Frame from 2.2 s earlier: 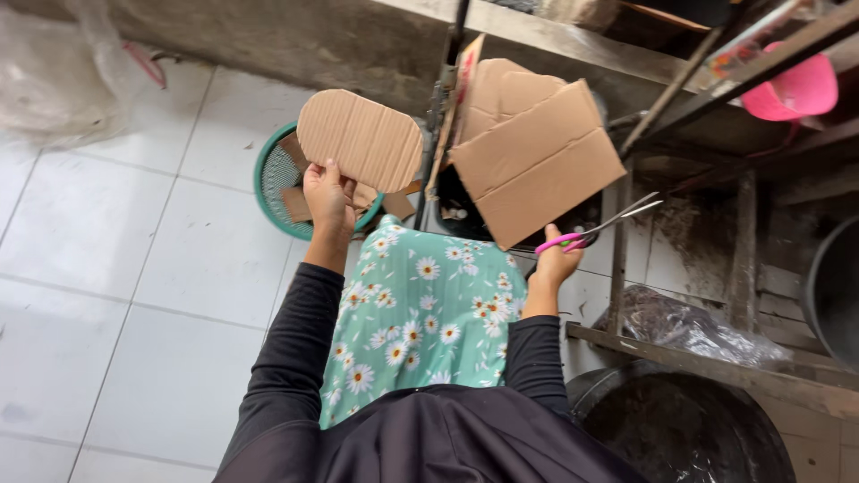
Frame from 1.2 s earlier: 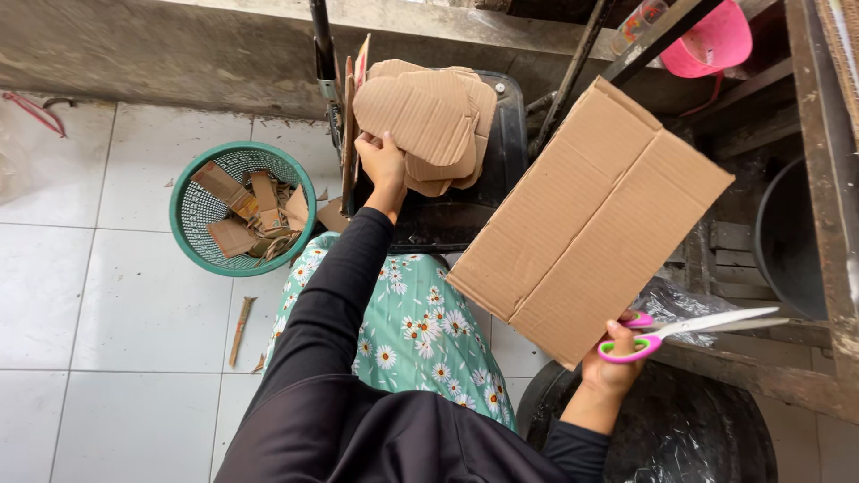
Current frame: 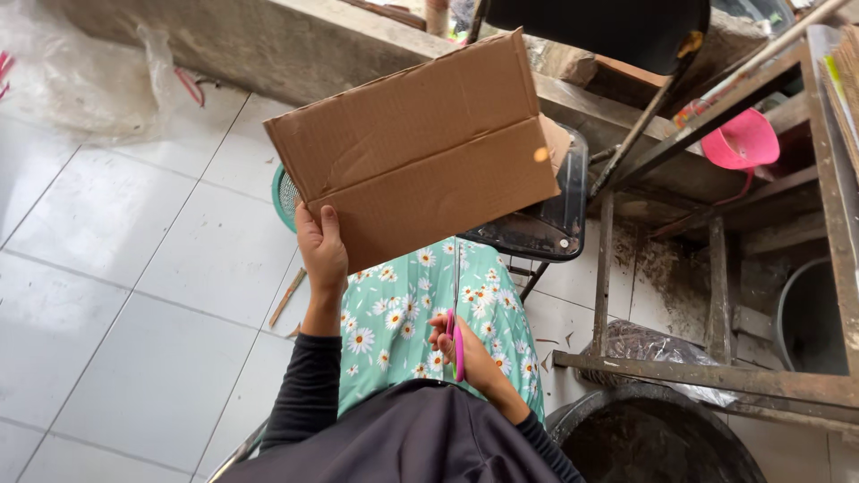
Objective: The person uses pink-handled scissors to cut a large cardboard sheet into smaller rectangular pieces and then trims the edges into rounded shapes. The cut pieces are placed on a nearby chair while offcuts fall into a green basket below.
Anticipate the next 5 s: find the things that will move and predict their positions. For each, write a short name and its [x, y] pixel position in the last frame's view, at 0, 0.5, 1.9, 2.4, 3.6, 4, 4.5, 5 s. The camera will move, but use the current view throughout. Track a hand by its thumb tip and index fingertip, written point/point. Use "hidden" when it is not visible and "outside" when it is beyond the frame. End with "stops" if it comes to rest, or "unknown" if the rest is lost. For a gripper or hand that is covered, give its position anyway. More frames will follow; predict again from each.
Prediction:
pink-handled scissors: [456, 317] [447, 308] [453, 306] [460, 298] [469, 287] [475, 294] [469, 288] [459, 320]
large creased cardboard sheet: [413, 154] [421, 173] [420, 180] [443, 189] [446, 193] [475, 210] [462, 202] [456, 238]
left hand: [327, 206]/[321, 183] [315, 209]/[317, 203] [314, 208]/[320, 211] [331, 207]/[328, 198] [335, 219]/[321, 199] [340, 225]/[330, 199] [332, 224]/[315, 195] [404, 149]/[388, 163]
right hand: [442, 335]/[433, 322] [442, 332]/[427, 325] [452, 324]/[439, 337] [457, 322]/[438, 317] [455, 299]/[448, 315] [458, 314]/[446, 317] [451, 315]/[452, 329] [440, 338]/[452, 327]

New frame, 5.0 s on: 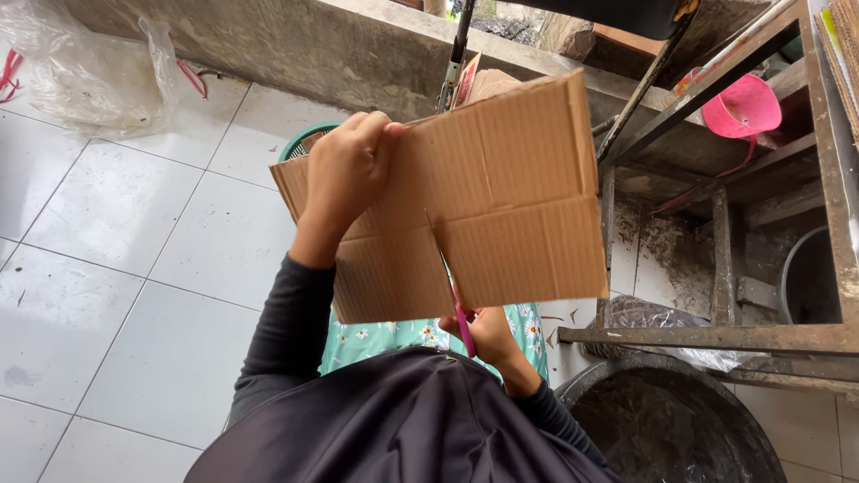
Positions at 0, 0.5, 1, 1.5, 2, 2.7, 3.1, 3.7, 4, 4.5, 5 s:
pink-handled scissors: [456, 301] [461, 311] [479, 310] [490, 327] [481, 322] [469, 318] [502, 381] [484, 342] [475, 324] [461, 294] [457, 298]
large creased cardboard sheet: [450, 212] [448, 236] [449, 243] [456, 240] [469, 259] [471, 269] [473, 271] [466, 279] [466, 289] [393, 298] [403, 306]
small rectangular cardboard piece: hidden hidden hidden hidden hidden hidden hidden hidden hidden [508, 262] [490, 220]
left hand: [397, 123]/[382, 139] [417, 138]/[406, 155] [421, 152]/[393, 167] [393, 164]/[375, 183] [414, 162]/[409, 176] [409, 179]/[404, 200] [407, 182]/[392, 193] [420, 202]/[399, 212] [428, 215]/[408, 223] [418, 221]/[402, 233] [422, 238]/[417, 244]
right hand: [437, 318]/[450, 309] [459, 355]/[467, 345] [467, 327]/[460, 300] [476, 316]/[472, 309] [472, 321]/[460, 318] [503, 350]/[495, 327] [489, 346]/[488, 345] [492, 337]/[493, 324] [489, 333]/[493, 319] [456, 302]/[459, 306] [446, 292]/[432, 298]

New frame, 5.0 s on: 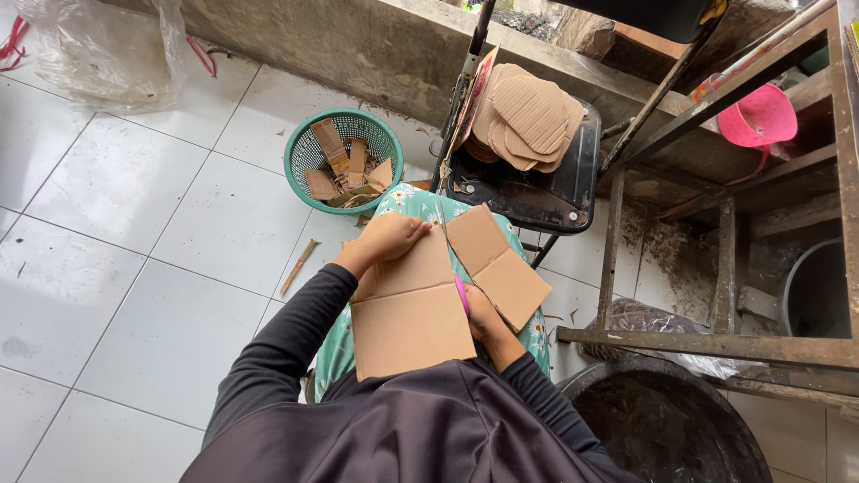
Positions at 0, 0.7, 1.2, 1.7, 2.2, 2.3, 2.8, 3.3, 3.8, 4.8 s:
pink-handled scissors: [460, 288] [442, 237] [427, 192] [415, 189] [411, 192] [408, 186] [395, 174] [380, 146] [400, 139] [385, 158]
large creased cardboard sheet: [405, 294] [410, 222] [343, 164] [346, 166] [336, 164] [333, 158] [314, 138] [277, 125] [321, 141] [294, 111]
left hand: [430, 226]/[423, 232] [372, 231]/[370, 231] [277, 130]/[289, 140] [276, 141]/[293, 156] [263, 137]/[280, 152] [258, 129]/[274, 143] [247, 99]/[259, 118] [239, 73]/[243, 90] [291, 130]/[269, 125] [304, 163]/[315, 159]
right hand: [450, 282]/[435, 287] [434, 221]/[421, 228] [413, 210]/[415, 199] [399, 202]/[405, 206] [399, 203]/[408, 216] [398, 199]/[402, 208] [384, 186]/[392, 199] [373, 155]/[379, 177] [370, 161]/[375, 152] [373, 170]/[375, 183]

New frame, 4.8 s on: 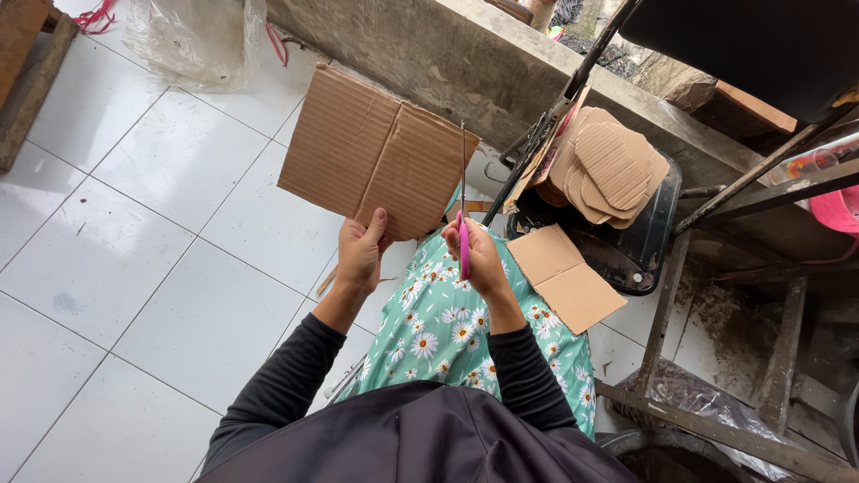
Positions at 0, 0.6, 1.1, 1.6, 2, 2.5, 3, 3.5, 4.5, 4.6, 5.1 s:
pink-handled scissors: [463, 217] [472, 215] [451, 212] [431, 191] [424, 186] [438, 203] [442, 218] [446, 220] [453, 217] [456, 216] [460, 215]
large creased cardboard sheet: [380, 154] [384, 150] [363, 125] [341, 120] [346, 133] [336, 128] [347, 129] [351, 130] [372, 147] [378, 146] [389, 154]
left hand: [380, 209]/[389, 203] [384, 210]/[385, 216] [323, 158]/[329, 168] [306, 140]/[309, 148] [306, 152]/[314, 159] [295, 154]/[311, 160] [302, 159]/[321, 164] [305, 157]/[323, 164] [325, 160]/[338, 176] [328, 159]/[342, 176] [337, 159]/[349, 176]
right hand: [450, 230]/[445, 238] [459, 224]/[452, 238] [441, 221]/[433, 236] [419, 192]/[425, 214] [411, 188]/[415, 210] [424, 210]/[426, 220] [426, 239]/[429, 240] [431, 243]/[442, 243] [440, 228]/[444, 240] [440, 227]/[444, 234] [441, 221]/[439, 215]

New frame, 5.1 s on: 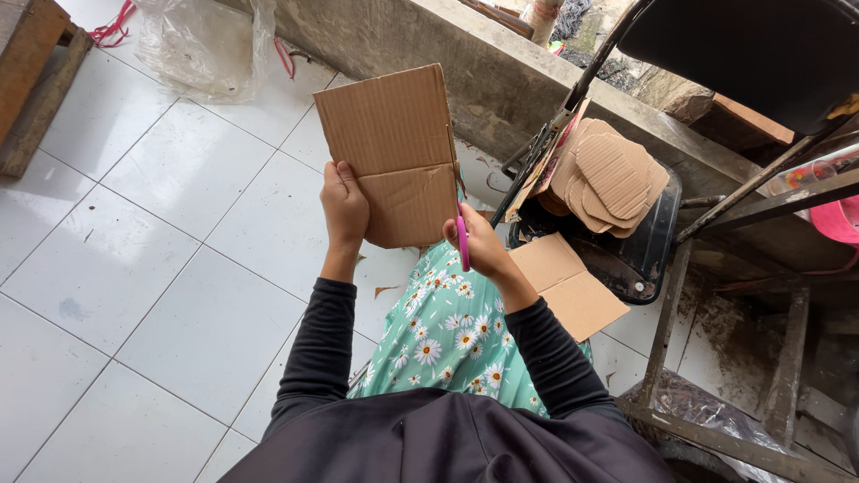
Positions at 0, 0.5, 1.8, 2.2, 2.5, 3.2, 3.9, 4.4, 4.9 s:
pink-handled scissors: [460, 217] [460, 212] [453, 167] [446, 170] [455, 163] [448, 170] [431, 178] [475, 174] [432, 224]
large creased cardboard sheet: [391, 158] [395, 163] [391, 166] [387, 178] [398, 150] [392, 158] [346, 166] [385, 161] [349, 171]
left hand: [341, 163]/[352, 180] [346, 161]/[353, 179] [340, 161]/[344, 181] [339, 172]/[341, 190] [312, 192]/[339, 163] [405, 212]/[398, 198] [339, 215]/[337, 202] [377, 237]/[374, 205] [394, 201]/[388, 194]
right hand: [442, 223]/[440, 218] [444, 216]/[444, 223] [442, 171]/[446, 190] [435, 170]/[439, 189] [440, 166]/[439, 179] [447, 168]/[424, 176] [430, 174]/[419, 202] [440, 186]/[443, 187] [425, 231]/[410, 241]

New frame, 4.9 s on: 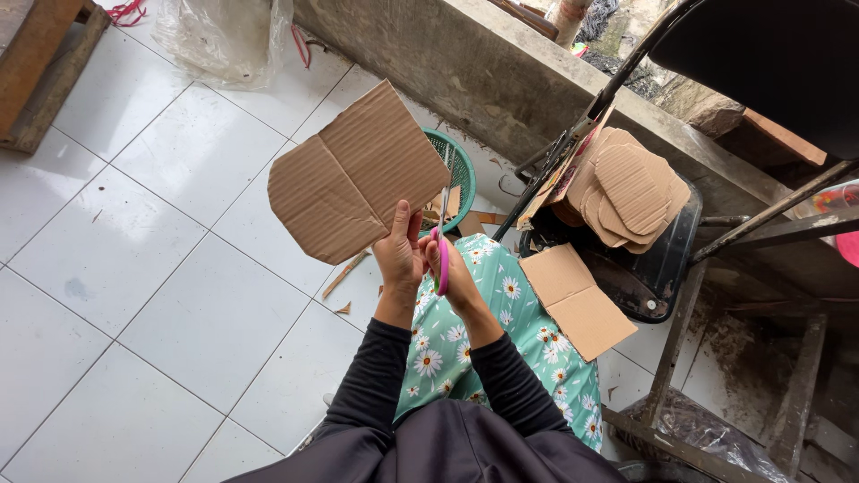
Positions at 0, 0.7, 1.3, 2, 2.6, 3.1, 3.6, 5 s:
pink-handled scissors: [440, 231] [450, 235] [454, 235] [460, 240] [472, 238] [478, 238] [488, 232] [474, 242]
large creased cardboard sheet: [357, 173] [361, 169] [371, 157] [384, 156] [405, 163] [409, 171] [413, 172] [393, 153]
left hand: [402, 206]/[397, 198] [410, 208]/[401, 193] [398, 207]/[395, 198] [448, 207]/[447, 211] [462, 219]/[460, 226] [461, 231]/[461, 236] [458, 241]/[459, 241] [339, 168]/[349, 185]
right hand: [433, 239]/[417, 246] [445, 243]/[429, 255] [449, 242]/[432, 254] [456, 244]/[440, 261] [463, 241]/[447, 257] [471, 240]/[454, 263] [481, 239]/[462, 257] [460, 259]/[460, 265]

